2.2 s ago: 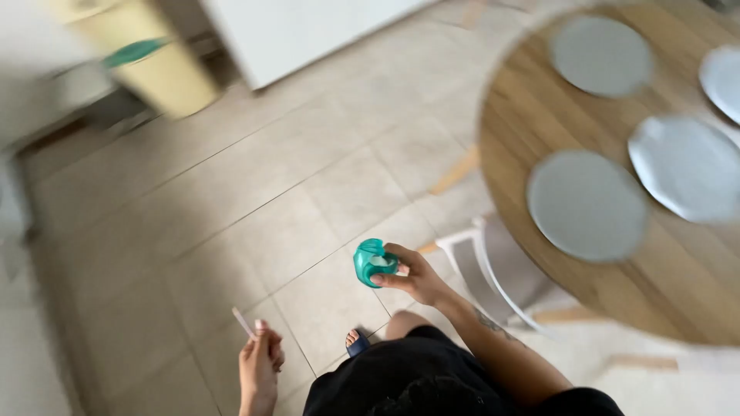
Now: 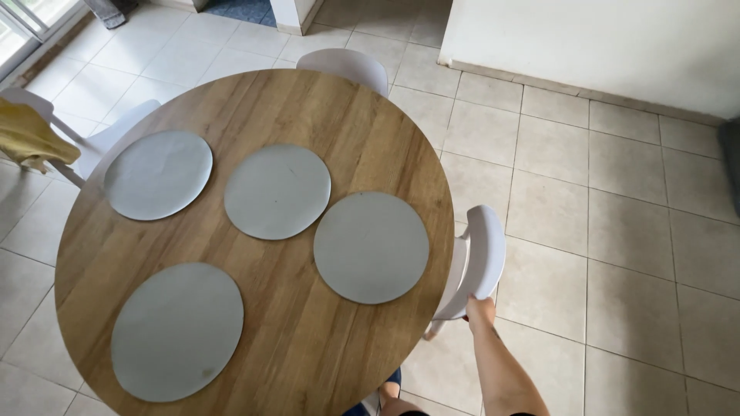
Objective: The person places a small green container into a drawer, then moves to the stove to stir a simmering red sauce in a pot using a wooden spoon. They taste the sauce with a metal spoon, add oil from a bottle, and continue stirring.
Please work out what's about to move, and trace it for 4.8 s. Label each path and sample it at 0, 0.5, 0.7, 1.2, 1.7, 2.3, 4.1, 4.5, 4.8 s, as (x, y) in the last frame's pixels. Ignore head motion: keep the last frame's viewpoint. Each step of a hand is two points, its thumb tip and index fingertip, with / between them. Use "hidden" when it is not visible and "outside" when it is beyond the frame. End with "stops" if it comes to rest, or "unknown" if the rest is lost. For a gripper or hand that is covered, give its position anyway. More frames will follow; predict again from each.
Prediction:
small green container: hidden hidden hidden outside (224, 385) (250, 304) (203, 371) (219, 400) (237, 413)
thin pencil-like stick: hidden hidden hidden hidden (191, 386) (126, 314) (182, 219) (186, 180) (251, 231)
white chair with wooden legs: (474, 263) (492, 299) stops
white chair draped with yellow cloth: (75, 139) (75, 139) (75, 139) (75, 139) (75, 139) (75, 139) (197, 216) (201, 202) (173, 179)
right hand: (468, 290)/(479, 299) (515, 334)/(519, 340) (533, 341)/(540, 335) outside/(263, 400) (234, 394)/(242, 369) (248, 316)/(269, 299) (188, 373)/(215, 377) (205, 402)/(229, 406) outside

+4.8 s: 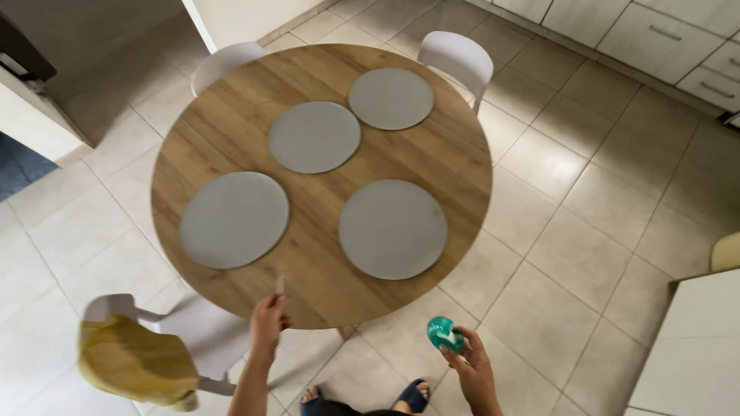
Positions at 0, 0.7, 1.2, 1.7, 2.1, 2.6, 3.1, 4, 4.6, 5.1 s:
small green container: (445, 335) (478, 270) outside outside outside outside outside hidden hidden hidden
thin pencil-like stick: (280, 291) (476, 222) (737, 277) outside outside outside hidden hidden hidden hidden
left hand: (282, 301)/(287, 296) (483, 233)/(482, 229) (736, 307)/outside outside outside outside outside outside outside (633, 258)/(620, 261)
right hand: (443, 350)/(452, 331) (484, 279)/(481, 264) outside outside outside outside outside outside outside outside

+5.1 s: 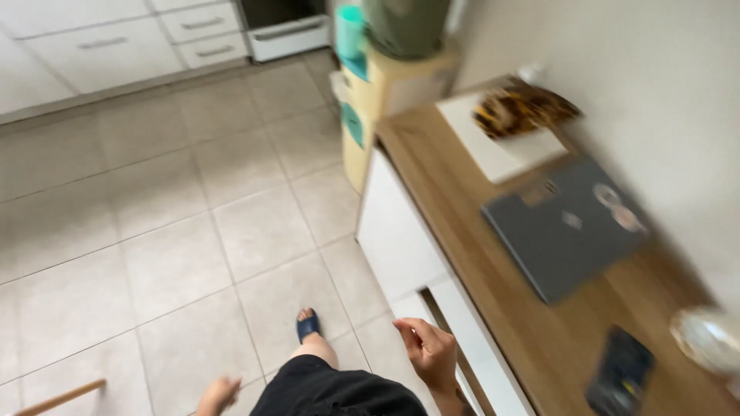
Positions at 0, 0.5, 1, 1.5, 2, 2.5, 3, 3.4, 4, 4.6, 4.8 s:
left hand: (248, 375)/(245, 389) (230, 307)/(228, 312) (201, 200)/(196, 203) (173, 114)/(173, 119) outside outside outside outside stops
right hand: (399, 322)/(399, 320) (215, 177)/(227, 181) (221, 30)/(228, 37) outside outside outside outside outside outside outside outside

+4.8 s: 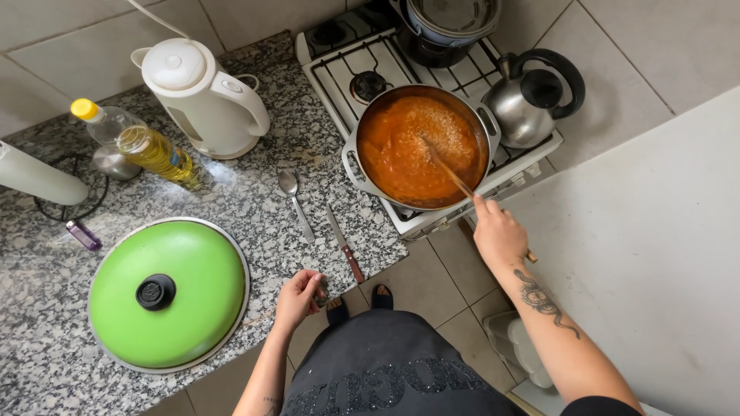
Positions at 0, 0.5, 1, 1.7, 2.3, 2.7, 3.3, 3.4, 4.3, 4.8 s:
long wooden spoon: (474, 198) (444, 210) (484, 219) (521, 189) (508, 220) (446, 201) (453, 145) (468, 147) (448, 210) (500, 209)
right hand: (484, 220)/(478, 199) (460, 233)/(449, 214) (509, 239)/(494, 223) (535, 214)/(526, 195) (516, 221)/(509, 220) (457, 213)/(445, 201) (457, 154)/(457, 153) (469, 152)/(471, 155) (461, 231)/(450, 214) (513, 228)/(501, 214)

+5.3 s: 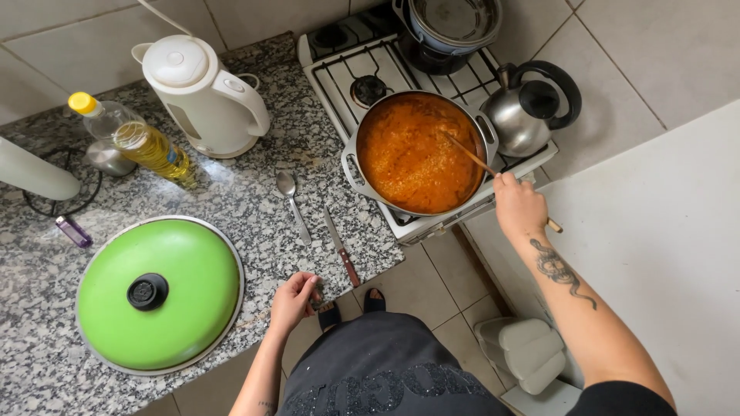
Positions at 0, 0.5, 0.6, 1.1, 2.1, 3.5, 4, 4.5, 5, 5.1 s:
long wooden spoon: (498, 178) (500, 225) (493, 230) (439, 215) (476, 157) (444, 191) (473, 167) (458, 190) (441, 222) (439, 224)
right hand: (503, 193)/(500, 183) (508, 240)/(501, 231) (503, 245)/(495, 235) (450, 233)/(441, 219) (476, 165)/(477, 169) (455, 202)/(448, 199) (478, 179)/(476, 178) (460, 201)/(459, 199) (451, 236)/(443, 227) (449, 236)/(441, 228)

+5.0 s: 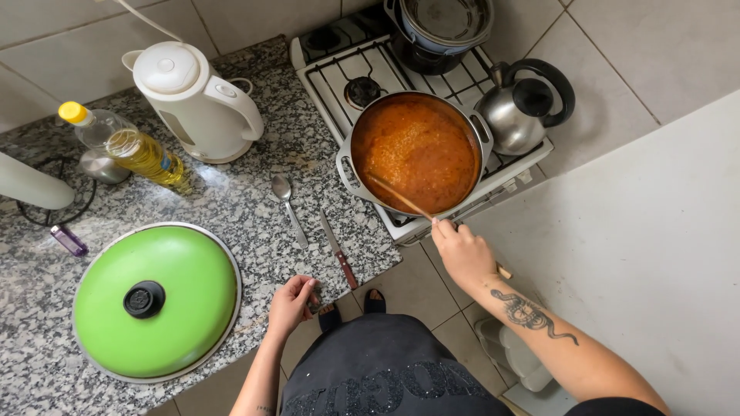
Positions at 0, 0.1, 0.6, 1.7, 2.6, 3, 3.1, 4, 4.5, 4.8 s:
long wooden spoon: (436, 222) (433, 224) (435, 173) (439, 225) (484, 175) (499, 208) (499, 221) (494, 227) (505, 218) (483, 234)
right hand: (446, 235)/(438, 227) (444, 236)/(435, 228) (439, 184)/(437, 180) (449, 240)/(440, 227) (488, 187)/(485, 184) (503, 222)/(499, 219) (503, 234)/(498, 229) (501, 240)/(494, 235) (507, 226)/(503, 229) (489, 244)/(481, 244)

